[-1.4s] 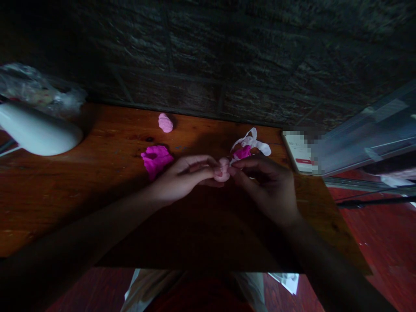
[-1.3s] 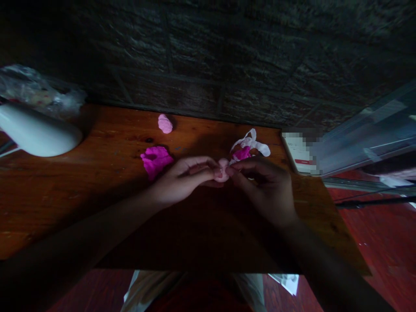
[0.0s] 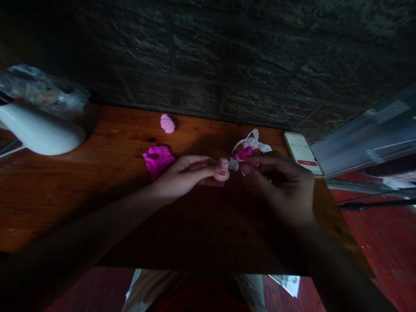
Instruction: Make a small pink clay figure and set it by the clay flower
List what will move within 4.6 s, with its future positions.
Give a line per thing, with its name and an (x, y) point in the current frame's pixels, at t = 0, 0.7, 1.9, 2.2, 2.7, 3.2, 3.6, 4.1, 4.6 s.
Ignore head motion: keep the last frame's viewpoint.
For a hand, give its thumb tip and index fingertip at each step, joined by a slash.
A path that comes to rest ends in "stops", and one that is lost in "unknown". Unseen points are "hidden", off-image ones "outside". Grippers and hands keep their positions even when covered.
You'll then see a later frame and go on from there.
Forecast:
pink clay figure: (222, 170) (222, 166) (219, 162) (219, 162) (221, 164) (221, 166) stops
left hand: (230, 172)/(225, 174) (227, 170)/(226, 168) (226, 173)/(222, 156) (226, 176)/(222, 159) (228, 180)/(224, 162) (229, 179)/(224, 163) (230, 182)/(226, 163) stops
right hand: (240, 170)/(240, 162) (248, 167)/(248, 164) (243, 166)/(240, 161) (242, 168)/(243, 165) (242, 167)/(244, 155) (237, 172)/(231, 167) (234, 172)/(222, 166) (231, 173)/(220, 166) (231, 173)/(222, 170)

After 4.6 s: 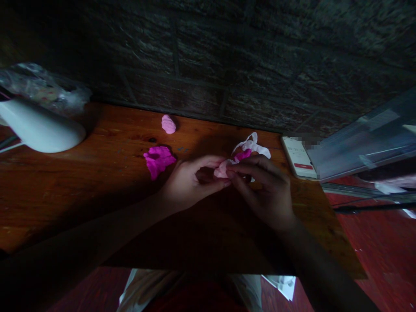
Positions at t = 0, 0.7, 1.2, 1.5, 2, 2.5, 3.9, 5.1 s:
pink clay figure: (222, 170) (223, 171) (227, 172) (228, 168) (230, 173) (230, 175) (223, 173) (191, 127)
left hand: (231, 184)/(229, 164) (231, 185)/(231, 166) (234, 186)/(236, 167) (229, 175)/(229, 153) (232, 173)/(233, 157) (232, 173)/(237, 164) (227, 165)/(229, 160) (195, 130)/(193, 113)
right hand: (232, 174)/(224, 171) (233, 174)/(227, 171) (233, 175)/(230, 171) (245, 168)/(241, 162) (241, 170)/(236, 163) (238, 171)/(237, 167) (232, 168)/(231, 160) (205, 173)/(204, 174)

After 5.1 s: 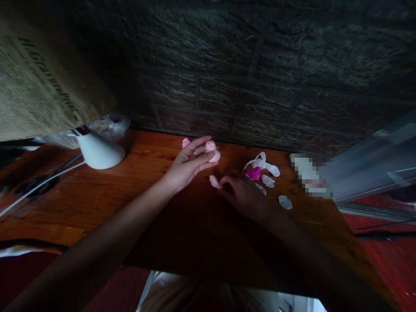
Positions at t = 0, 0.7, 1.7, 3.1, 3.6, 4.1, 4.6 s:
pink clay figure: (212, 152) (224, 175) (218, 170) (224, 167) (234, 173) (231, 171) (233, 175)
pale pink clay lump: (214, 181) (242, 180) (234, 205) (211, 217) stops
small pink clay strip: hidden hidden hidden (234, 186) (244, 180) (242, 180) (241, 182)
left hand: (215, 154)/(212, 141) (229, 185)/(225, 175) (230, 208)/(223, 216) (228, 178)/(222, 167) (235, 179)/(233, 171) (235, 183)/(230, 173) (237, 187)/(228, 178)
right hand: (220, 188)/(219, 189) (246, 185)/(240, 180) (247, 204)/(243, 200) (235, 190)/(227, 181) (241, 184)/(242, 178) (242, 185)/(239, 178) (240, 187)/(237, 178)

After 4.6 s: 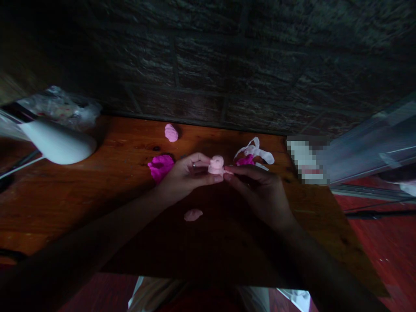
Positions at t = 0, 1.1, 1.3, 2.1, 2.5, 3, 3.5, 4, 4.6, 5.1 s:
pink clay figure: (216, 166) (217, 166) (217, 166) (216, 165) (217, 167) (212, 159) (213, 159) (213, 160) (210, 159) (213, 161)
small pink clay strip: (228, 172) (230, 170) (232, 172) (227, 171) (229, 174) (228, 166) (228, 165) (229, 165) (225, 164) (226, 167)
left hand: (223, 179)/(213, 168) (225, 180)/(214, 172) (226, 180)/(214, 172) (223, 181)/(211, 167) (225, 185)/(212, 169) (223, 171)/(212, 162) (223, 171)/(218, 163) (225, 171)/(216, 164) (222, 171)/(210, 156) (224, 174)/(214, 156)
right hand: (227, 178)/(223, 168) (231, 177)/(220, 173) (232, 176)/(223, 172) (228, 174)/(225, 172) (227, 175)/(225, 174) (229, 176)/(229, 162) (229, 173)/(226, 168) (229, 173)/(225, 163) (230, 168)/(224, 167) (228, 169)/(225, 174)

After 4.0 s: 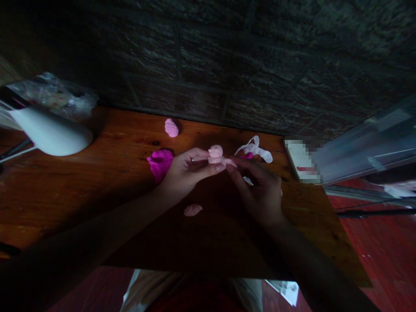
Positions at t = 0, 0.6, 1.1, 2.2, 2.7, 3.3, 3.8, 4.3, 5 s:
small pink clay strip: (230, 162) (227, 161) (228, 164) (230, 169) (232, 171) (228, 163) (228, 168) (232, 169) (230, 163)
left hand: (227, 168)/(218, 160) (224, 167)/(212, 153) (226, 171)/(216, 153) (231, 177)/(218, 161) (230, 178)/(218, 160) (226, 169)/(214, 157) (228, 171)/(217, 159) (225, 168)/(220, 157) (228, 170)/(216, 157)
right hand: (230, 170)/(227, 160) (232, 165)/(225, 164) (230, 166)/(226, 171) (228, 169)/(229, 168) (231, 169)/(232, 167) (231, 172)/(229, 164) (234, 173)/(227, 173) (233, 173)/(230, 169) (231, 171)/(227, 169)

